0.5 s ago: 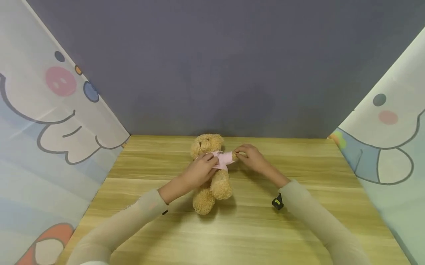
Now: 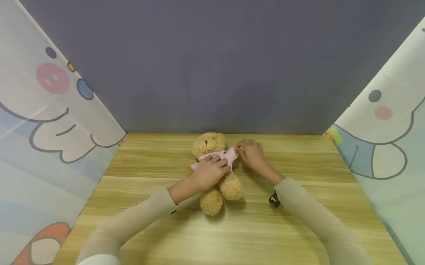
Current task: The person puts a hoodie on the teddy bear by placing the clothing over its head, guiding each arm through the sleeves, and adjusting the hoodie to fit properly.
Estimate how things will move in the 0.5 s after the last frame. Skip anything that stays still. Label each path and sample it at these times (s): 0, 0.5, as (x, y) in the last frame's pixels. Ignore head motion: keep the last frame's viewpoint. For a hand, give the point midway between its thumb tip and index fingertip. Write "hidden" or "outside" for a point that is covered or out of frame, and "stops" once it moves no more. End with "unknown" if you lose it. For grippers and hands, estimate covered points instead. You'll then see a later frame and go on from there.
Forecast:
left hand: (226, 172) (216, 180)

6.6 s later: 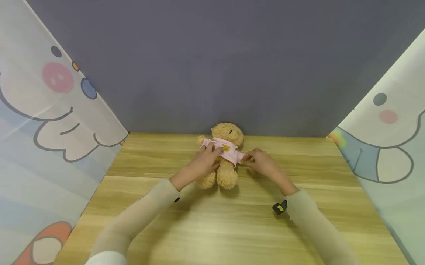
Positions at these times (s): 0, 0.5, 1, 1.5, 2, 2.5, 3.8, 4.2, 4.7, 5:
tan teddy bear: (222, 155) (218, 154) (217, 154) (215, 155) (216, 154) (220, 156) (232, 157) (231, 158) stops
left hand: (221, 159) (218, 158) (213, 158) (212, 157) (212, 158) (210, 158) (226, 163) (221, 159) (222, 146) (220, 142)
right hand: (245, 161) (237, 152) (245, 153) (243, 153) (240, 147) (248, 146) (240, 158) (238, 159) (237, 164) (237, 168)

